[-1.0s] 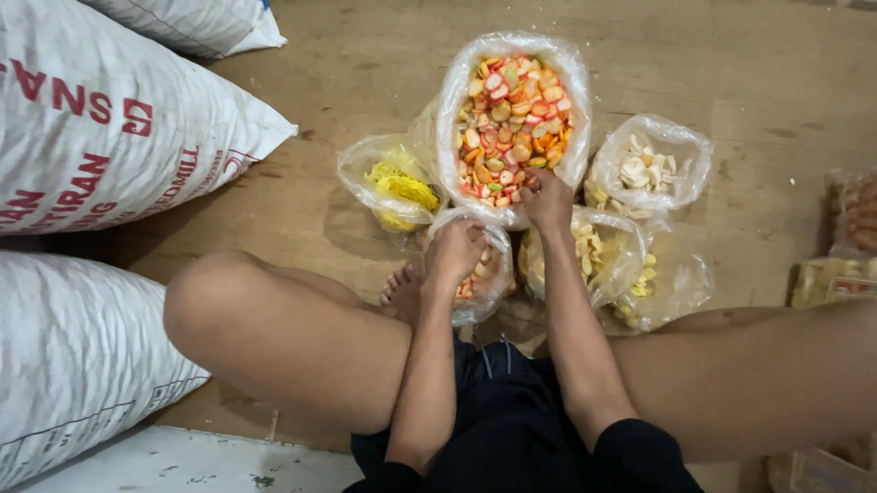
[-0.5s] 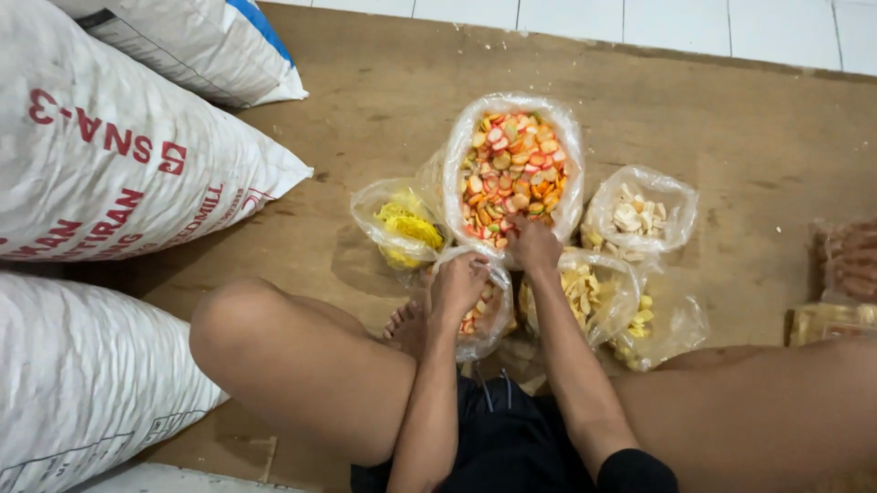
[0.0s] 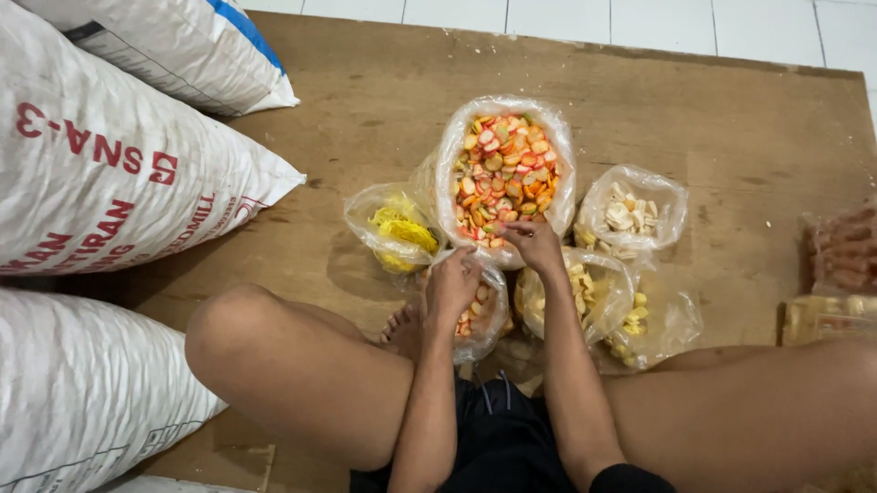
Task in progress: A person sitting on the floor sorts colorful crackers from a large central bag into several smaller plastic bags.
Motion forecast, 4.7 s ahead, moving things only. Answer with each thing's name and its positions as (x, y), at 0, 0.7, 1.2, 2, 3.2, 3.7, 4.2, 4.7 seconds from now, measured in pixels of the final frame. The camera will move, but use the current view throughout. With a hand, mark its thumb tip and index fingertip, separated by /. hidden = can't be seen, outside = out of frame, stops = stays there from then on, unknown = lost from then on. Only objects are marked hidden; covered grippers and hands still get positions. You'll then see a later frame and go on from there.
red and white cracker: (500, 229) (476, 286) hidden hidden hidden hidden hidden hidden
red and white cracker: hidden hidden hidden hidden hidden hidden (494, 229) (484, 276)
left hand: (476, 267)/(477, 253) (475, 285)/(471, 285) (473, 271)/(474, 264) (471, 264)/(473, 259) (476, 273)/(477, 269) (472, 267)/(474, 265) (472, 267)/(473, 260) (482, 279)/(482, 280)
right hand: (498, 235)/(505, 228) (491, 293)/(485, 284) (481, 237)/(482, 228) (484, 227)/(486, 223) (491, 246)/(490, 238) (485, 243)/(479, 229) (490, 236)/(495, 231) (486, 284)/(487, 280)

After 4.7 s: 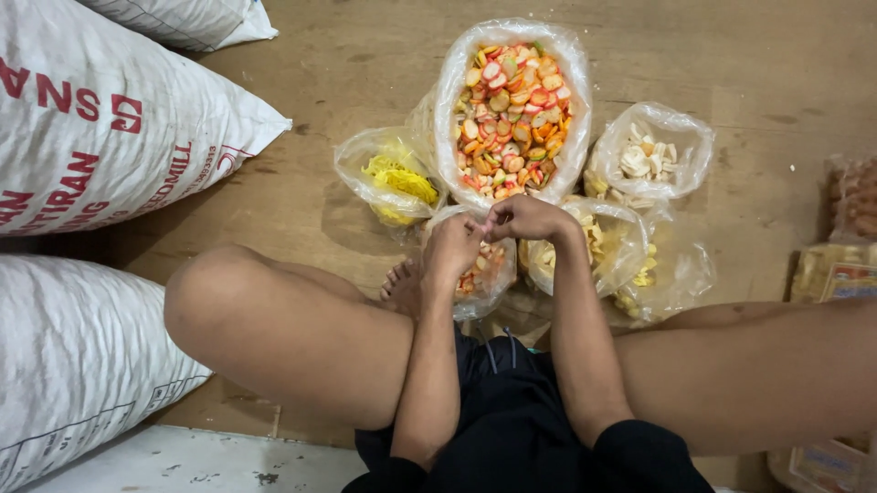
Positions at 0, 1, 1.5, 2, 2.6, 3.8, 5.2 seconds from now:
red and white cracker: hidden (508, 176) (478, 218) hidden hidden hidden hidden
left hand: (484, 233)/(484, 234) (471, 218)/(468, 215) (474, 219)/(473, 222) (477, 234)/(472, 232) (479, 228)/(479, 223) (426, 227)/(414, 193) (481, 69)/(486, 49)
right hand: (488, 238)/(489, 235) (511, 179)/(514, 171) (487, 227)/(481, 225) (514, 202)/(512, 189) (512, 186)/(513, 180) (574, 168)/(564, 162) (521, 116)/(505, 79)

